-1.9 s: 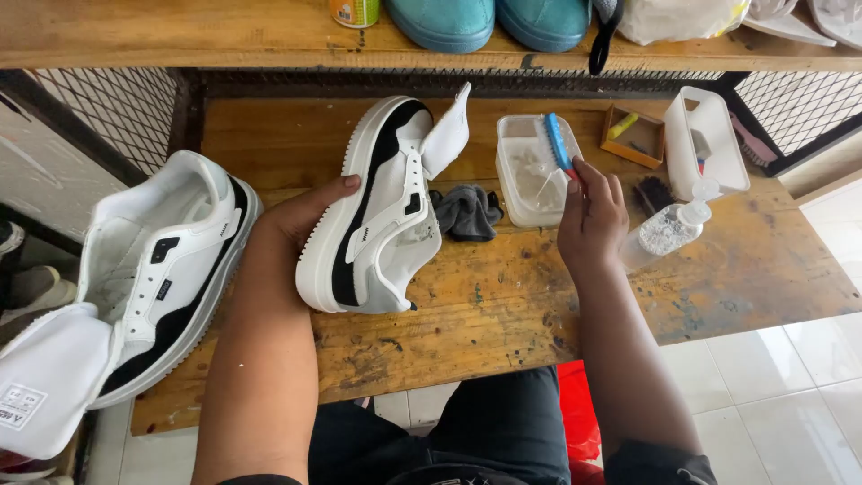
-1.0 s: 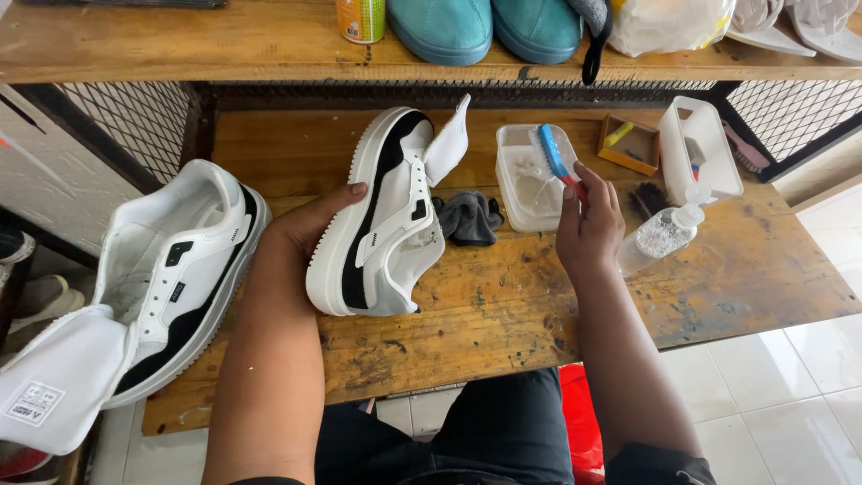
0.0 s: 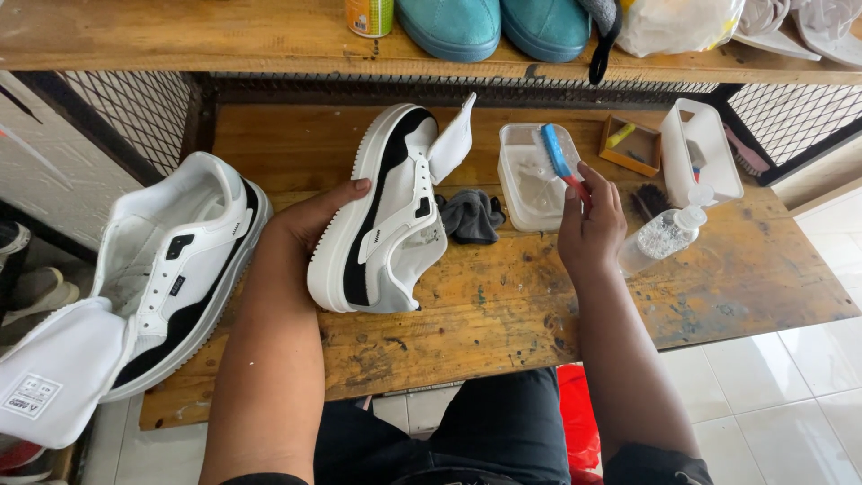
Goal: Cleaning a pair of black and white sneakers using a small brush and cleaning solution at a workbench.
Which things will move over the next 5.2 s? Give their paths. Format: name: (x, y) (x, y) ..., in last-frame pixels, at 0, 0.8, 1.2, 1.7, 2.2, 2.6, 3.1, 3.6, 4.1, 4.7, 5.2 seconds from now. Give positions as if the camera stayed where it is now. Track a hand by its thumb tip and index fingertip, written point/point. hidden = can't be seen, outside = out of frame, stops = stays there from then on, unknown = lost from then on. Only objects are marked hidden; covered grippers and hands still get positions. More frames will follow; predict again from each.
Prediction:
right hand: (574, 188)/(583, 165) (574, 188)/(583, 165) (575, 189)/(583, 166) (574, 188)/(582, 166) (572, 189)/(584, 162) (571, 189)/(584, 160) (561, 192)/(563, 173) (564, 192)/(564, 173) (565, 190)/(579, 159) (562, 193)/(561, 172) (563, 190)/(570, 162)

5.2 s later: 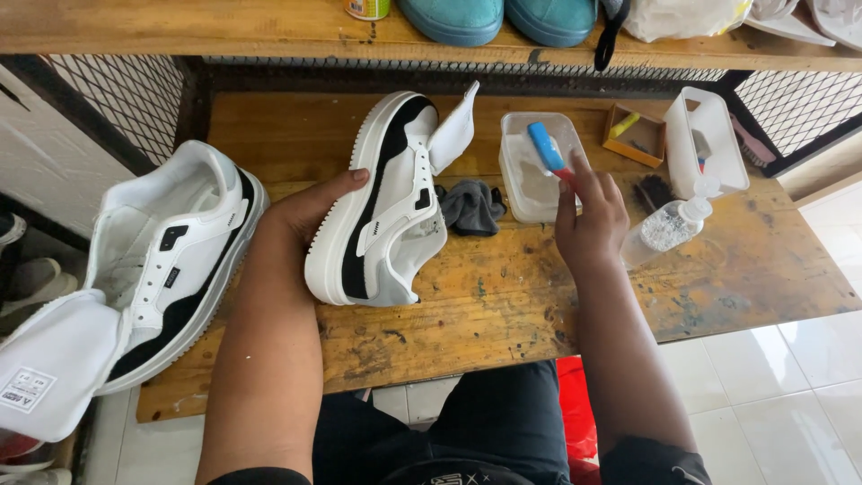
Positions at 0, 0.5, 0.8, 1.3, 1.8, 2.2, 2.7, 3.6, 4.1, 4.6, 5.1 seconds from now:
right hand: (566, 181)/(574, 152) (567, 183)/(577, 155) (563, 183)/(570, 161) (561, 184)/(562, 168) (565, 181)/(566, 164) (561, 183)/(562, 168) (565, 182)/(566, 165) (567, 180)/(567, 164) (567, 181)/(585, 152) (563, 184)/(578, 155) (562, 183)/(565, 166)

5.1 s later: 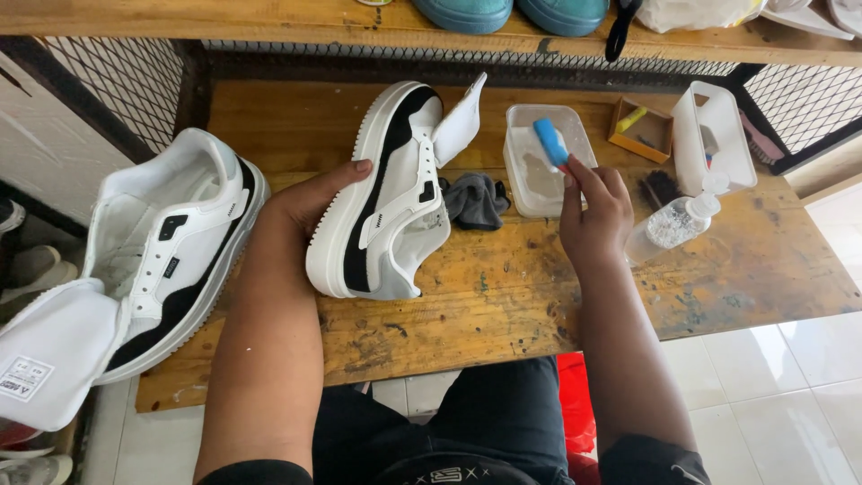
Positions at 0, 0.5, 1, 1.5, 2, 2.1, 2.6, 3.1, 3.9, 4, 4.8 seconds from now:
black and white sneaker: (385, 191) (384, 193) (385, 193) (384, 192) (382, 199) (378, 199) (380, 204) (383, 215) stops
small blue and red brush: (564, 166) (572, 160) (568, 165) (568, 163) (530, 212) (511, 223) (464, 196) (463, 219) (465, 206) (461, 217) (469, 207)
left hand: (380, 165)/(388, 188) (378, 162)/(385, 184) (379, 165)/(387, 186) (377, 165)/(383, 188) (371, 168)/(384, 189) (375, 172)/(386, 190) (373, 180)/(390, 198) (381, 194)/(403, 211) stops
right hand: (568, 177)/(572, 159) (579, 173)/(590, 147) (574, 175)/(584, 153) (575, 174)/(576, 161) (520, 220)/(532, 203) (502, 235)/(512, 211) (461, 197)/(457, 189) (454, 230)/(450, 218) (466, 224)/(459, 207) (464, 227)/(457, 209) (477, 213)/(464, 198)

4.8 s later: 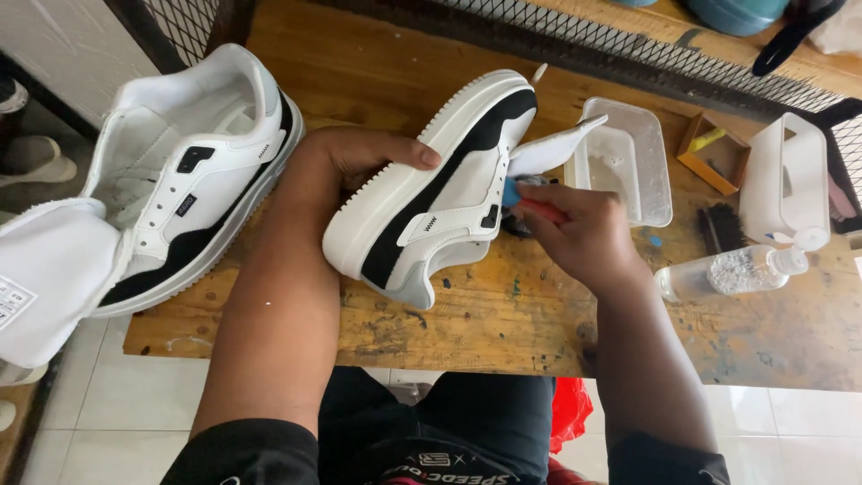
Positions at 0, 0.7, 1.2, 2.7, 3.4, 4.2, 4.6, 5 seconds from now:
small blue and red brush: (521, 201) (510, 237) (515, 232) (505, 223) (512, 204) (506, 201) (486, 246) (510, 202)
right hand: (528, 210)/(519, 190) (521, 234)/(511, 217) (523, 241)/(511, 223) (512, 234)/(499, 210) (514, 214)/(506, 189) (503, 211)/(496, 189) (486, 250)/(471, 234) (510, 208)/(502, 184)

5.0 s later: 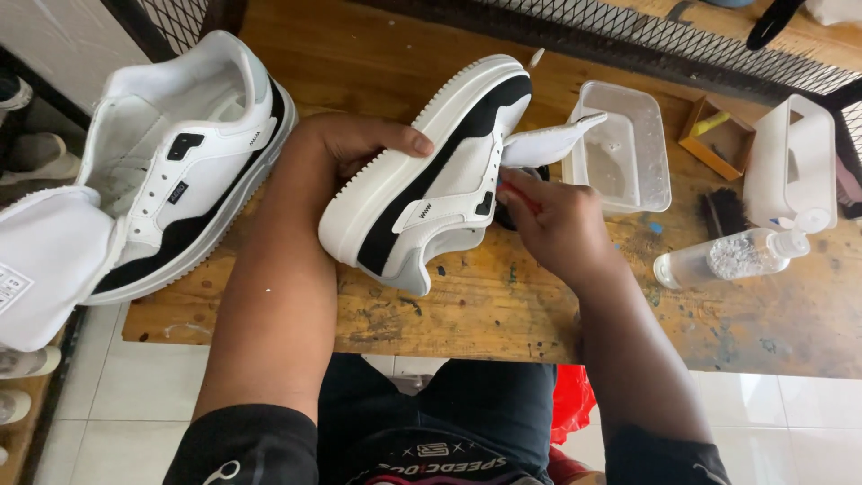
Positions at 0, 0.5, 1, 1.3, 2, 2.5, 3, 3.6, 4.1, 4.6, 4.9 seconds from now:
small blue and red brush: (508, 189) (506, 183) (501, 196) (502, 179) (492, 222) (491, 228) (488, 233) (476, 236) (473, 239) (484, 237) (469, 242)
right hand: (507, 195)/(499, 171) (506, 194)/(501, 172) (493, 203)/(488, 183) (509, 194)/(498, 171) (499, 227)/(483, 204) (500, 235)/(480, 212) (495, 241)/(476, 222) (489, 244)/(471, 226) (489, 248)/(470, 229) (495, 234)/(473, 218) (489, 252)/(467, 239)

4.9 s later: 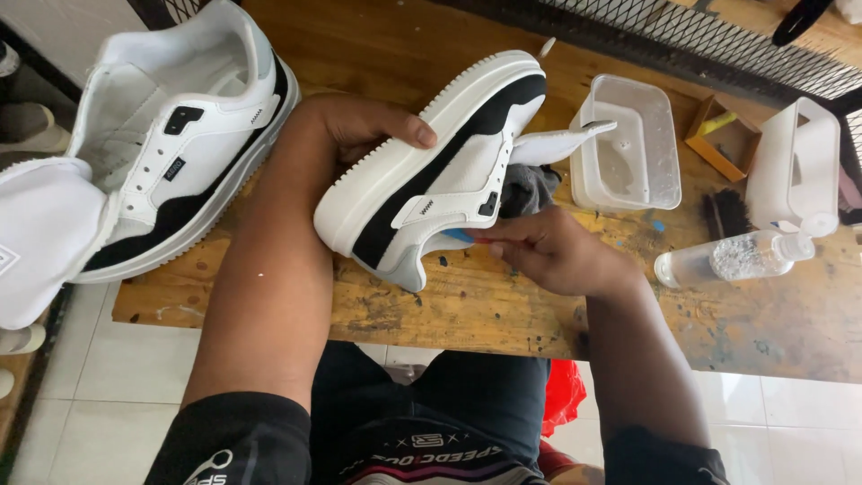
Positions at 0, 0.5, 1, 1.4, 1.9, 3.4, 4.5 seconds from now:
black and white sneaker: (435, 172) (431, 154) (427, 146) (429, 145) (431, 145) (435, 160) (439, 173)
small blue and red brush: (475, 237) (562, 195) (527, 259) (493, 256) (495, 265) stops
dark gray cloth: (529, 191) (529, 191) (529, 191) (529, 191) (529, 191) (517, 168) (482, 217)
left hand: (439, 150)/(448, 168) (429, 119)/(438, 146) (419, 112)/(434, 140) (421, 111)/(435, 140) (429, 115)/(443, 140) (443, 123)/(448, 154) (438, 144)/(452, 167)
right hand: (495, 248)/(473, 234) (576, 204)/(565, 178) (552, 264)/(542, 255) (519, 260)/(509, 246) (512, 273)/(512, 250) (515, 195)/(514, 171) (509, 222)/(496, 227)

